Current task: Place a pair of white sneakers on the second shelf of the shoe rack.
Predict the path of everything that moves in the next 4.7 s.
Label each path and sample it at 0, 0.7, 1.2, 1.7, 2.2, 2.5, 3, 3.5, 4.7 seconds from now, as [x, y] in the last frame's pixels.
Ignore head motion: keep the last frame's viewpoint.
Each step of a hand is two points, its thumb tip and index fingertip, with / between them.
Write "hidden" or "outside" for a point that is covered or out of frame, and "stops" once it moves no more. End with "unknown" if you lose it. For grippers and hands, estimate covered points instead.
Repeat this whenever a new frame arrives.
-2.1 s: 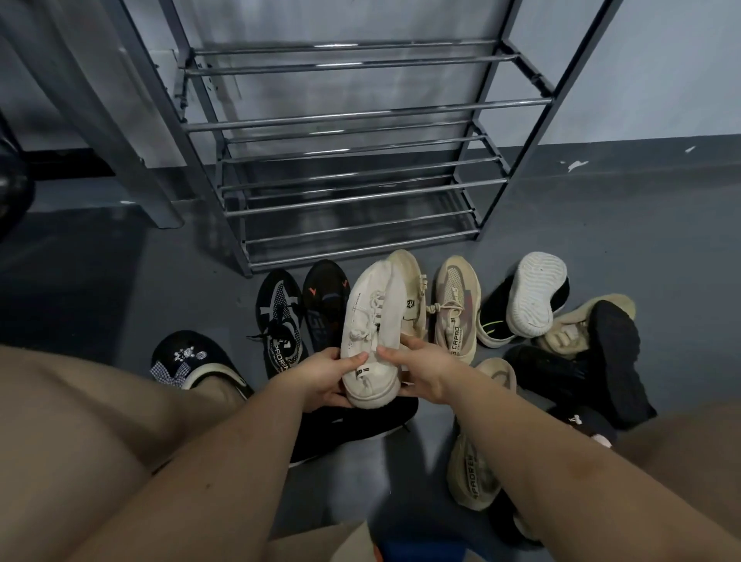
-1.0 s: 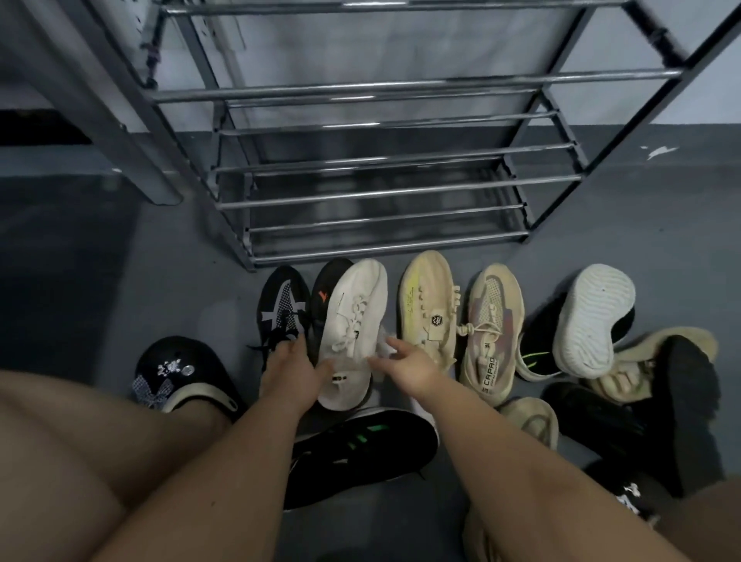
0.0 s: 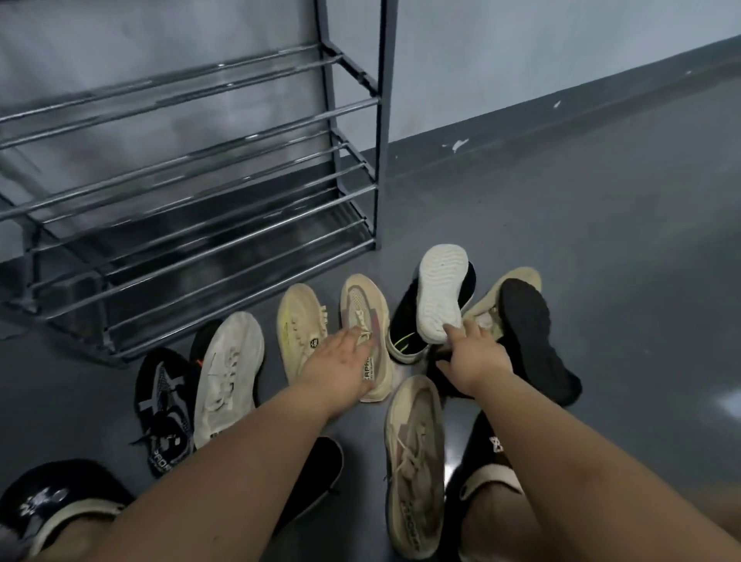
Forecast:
white sneaker: [441, 292] [442, 289] [383, 274] [294, 322] [288, 362] [269, 392] [274, 389] [273, 377] [286, 371]
left hand: [376, 374]/[373, 325] [426, 328]/[410, 309] [362, 300]/[352, 301] [275, 374]/[255, 341] [246, 374]/[288, 383] [252, 407]/[266, 405] [256, 419]/[259, 411] [248, 416]/[250, 403] [219, 429]/[228, 421]
right hand: [441, 354]/[446, 317] [442, 317]/[466, 309] [372, 306]/[395, 297] [250, 334]/[254, 371] [275, 383]/[265, 399] [274, 392]/[273, 397] [279, 430]/[280, 409] [277, 420]/[287, 395] [290, 409]/[289, 383]

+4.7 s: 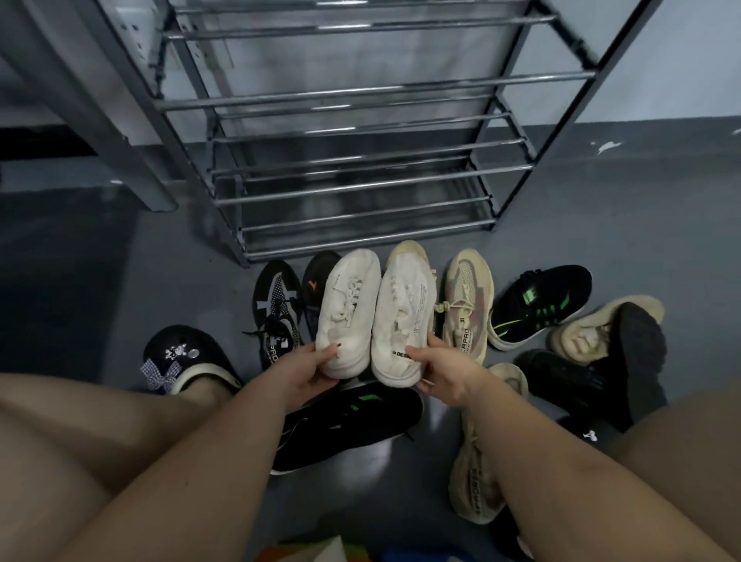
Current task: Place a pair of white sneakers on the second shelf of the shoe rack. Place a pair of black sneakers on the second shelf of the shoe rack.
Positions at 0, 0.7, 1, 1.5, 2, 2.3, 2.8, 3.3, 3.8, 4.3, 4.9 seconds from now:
white sneaker: [348, 312] [428, 255] [469, 224] [386, 118] [240, 45] [231, 49] [233, 55] [221, 35] stops
white sneaker: [404, 317] [511, 270] [577, 237] [503, 107] [334, 26] [315, 39] [305, 39] [304, 33] stops
left hand: [339, 348]/[340, 343] [418, 299]/[419, 296] [465, 275]/[464, 268] [386, 158]/[394, 168] [226, 54]/[236, 81] [213, 43]/[222, 67] [213, 51]/[217, 78] [263, 48]/outside [436, 233]/[435, 163] [464, 270]/[474, 215] [519, 321]/[515, 289]
right hand: [404, 353]/[403, 329] [518, 319]/[508, 289] [592, 287]/[576, 257] [532, 132]/[514, 126] [358, 11]/[355, 28] [332, 23]/[335, 43] [316, 19]/[318, 52] [332, 90]/[366, 45] [449, 265]/[469, 205] [557, 317]/[571, 275] [563, 336]/[583, 325]

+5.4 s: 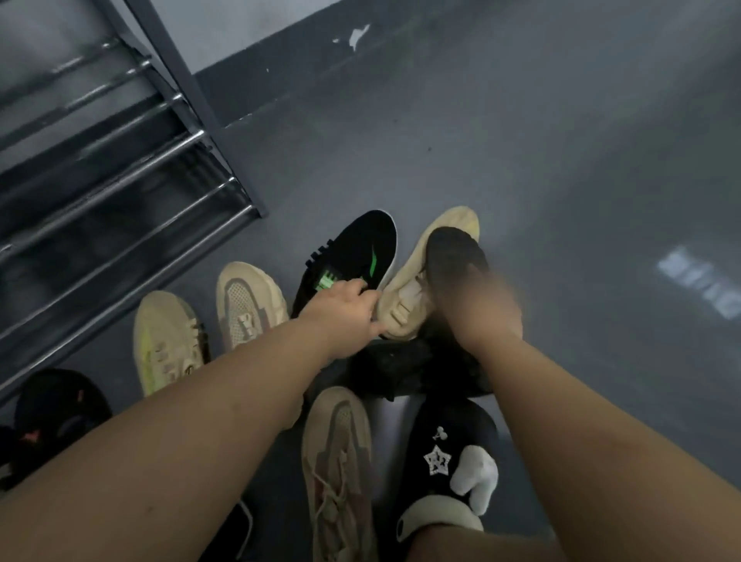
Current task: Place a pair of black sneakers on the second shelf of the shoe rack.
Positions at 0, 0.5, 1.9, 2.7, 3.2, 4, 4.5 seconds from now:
black sneaker with gray pattern: [459, 278] [458, 311] outside outside outside outside outside
black sneaker with gray pattern: [62, 489] [62, 489] [62, 489] [62, 489] [62, 489] [52, 491] [7, 507]
left hand: [390, 318]/[381, 283] [439, 347]/[418, 307] outside/[20, 517] outside [20, 555]/[31, 521] outside/[39, 561] outside
right hand: [442, 290]/[474, 262] [450, 323]/[451, 327] [81, 532]/outside outside/[85, 561] [71, 517]/[91, 489] [39, 523]/[75, 484] [10, 561]/[56, 477]

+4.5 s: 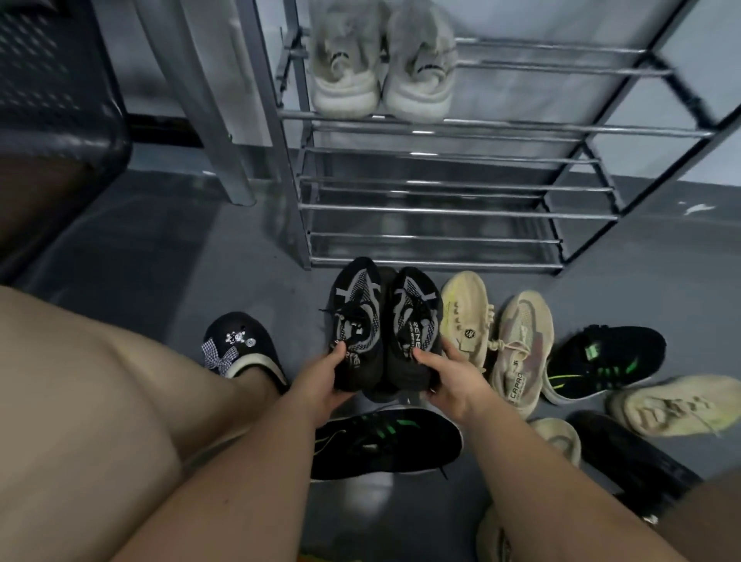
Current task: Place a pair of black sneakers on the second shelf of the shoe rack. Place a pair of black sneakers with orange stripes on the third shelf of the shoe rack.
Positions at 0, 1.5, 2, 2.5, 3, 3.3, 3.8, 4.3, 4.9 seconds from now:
black sneaker with gray pattern: [413, 328] [707, 157] [675, 91] [648, 76] [630, 87] stops
black sneaker with gray pattern: [357, 323] [602, 136] [591, 83] [580, 65] [570, 74] [566, 79] stops
left hand: [347, 343]/[354, 347] [596, 145]/[601, 169] [592, 92]/[593, 112] [587, 65]/[579, 83] [581, 73]/[570, 95] [581, 76]/[557, 109] [582, 86]/[538, 46] [521, 272]/[525, 204] [516, 349]/[523, 290]
right hand: [410, 354]/[424, 332] [735, 199]/[720, 161] [729, 92]/[700, 112] [699, 66]/[681, 92] [680, 73]/[662, 98] [688, 72]/[660, 100] [637, 108]/[697, 89] [552, 287]/[586, 222] [616, 388]/[638, 336]

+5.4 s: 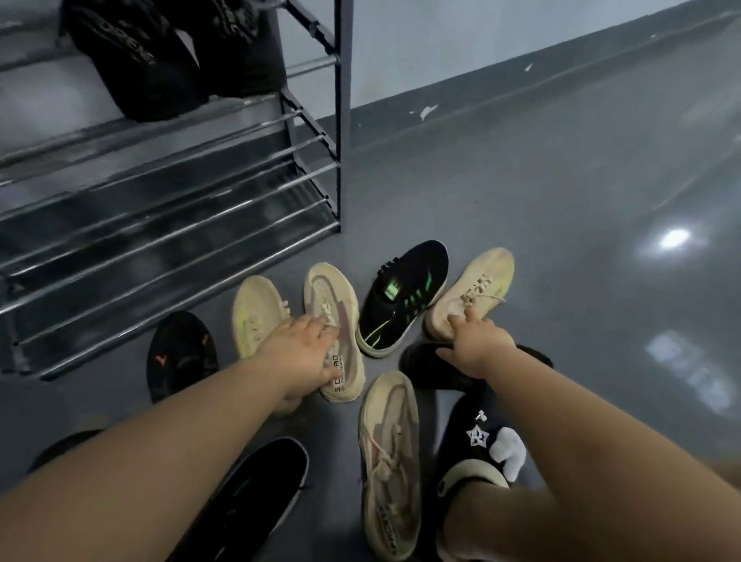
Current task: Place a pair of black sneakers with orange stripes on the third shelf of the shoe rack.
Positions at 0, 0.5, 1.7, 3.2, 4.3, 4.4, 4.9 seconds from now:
black sneaker with orange stripes: [452, 366] [466, 362] [402, 332] [182, 390] [242, 364] stops
black sneaker with orange stripes: [182, 357] [182, 357] [182, 357] [182, 357] [196, 385] [195, 385] [195, 395]
left hand: [347, 364]/[340, 318] [431, 356]/[421, 331] [366, 329]/[359, 302] [177, 417]/[202, 419] [221, 418]/[216, 418] [232, 417]/[225, 414] [199, 433]/[196, 426]
right hand: [436, 347]/[452, 314] [463, 353]/[481, 344] [381, 322]/[410, 307] [189, 422]/[207, 385] [256, 396]/[284, 373] [259, 394]/[282, 373] [267, 387]/[282, 371]

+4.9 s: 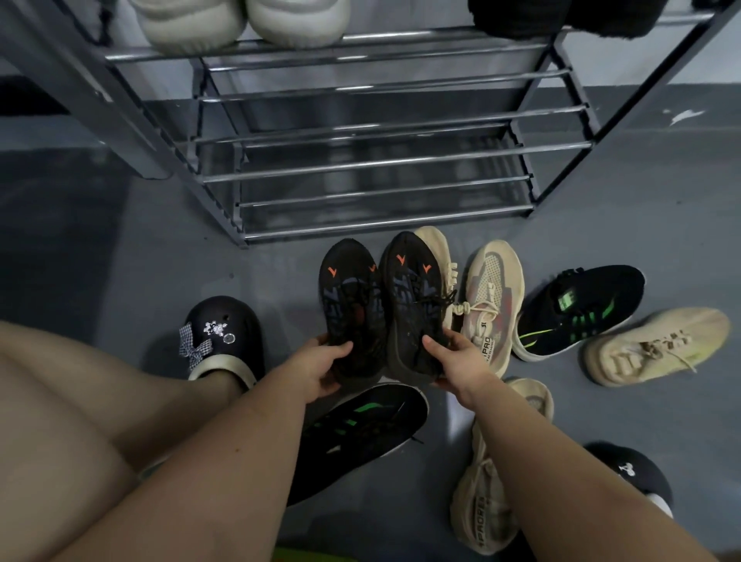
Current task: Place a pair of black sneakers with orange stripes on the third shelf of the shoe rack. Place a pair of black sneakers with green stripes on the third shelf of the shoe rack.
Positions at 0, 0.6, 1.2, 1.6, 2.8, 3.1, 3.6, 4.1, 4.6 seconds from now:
black sneaker with orange stripes: [412, 306] [415, 321] [415, 222] [376, 190] [314, 130] [315, 132] [319, 116] stops
black sneaker with orange stripes: [352, 311] [347, 314] [322, 219] [281, 189] [259, 145] [258, 143] [245, 119] stops
left hand: [354, 345]/[346, 337] [341, 362]/[345, 351] [307, 265]/[314, 260] [265, 229]/[271, 224] [231, 140]/[226, 128] [248, 130]/[230, 126] [361, 232]/[351, 161] [377, 370]/[385, 308] [377, 386]/[361, 349]
right hand: [423, 336]/[432, 327] [429, 360]/[441, 335] [428, 256]/[446, 237] [387, 225]/[397, 211] [327, 133]/[331, 135] [317, 131]/[330, 133] [391, 238]/[415, 163] [488, 378]/[500, 304] [427, 411]/[443, 363]

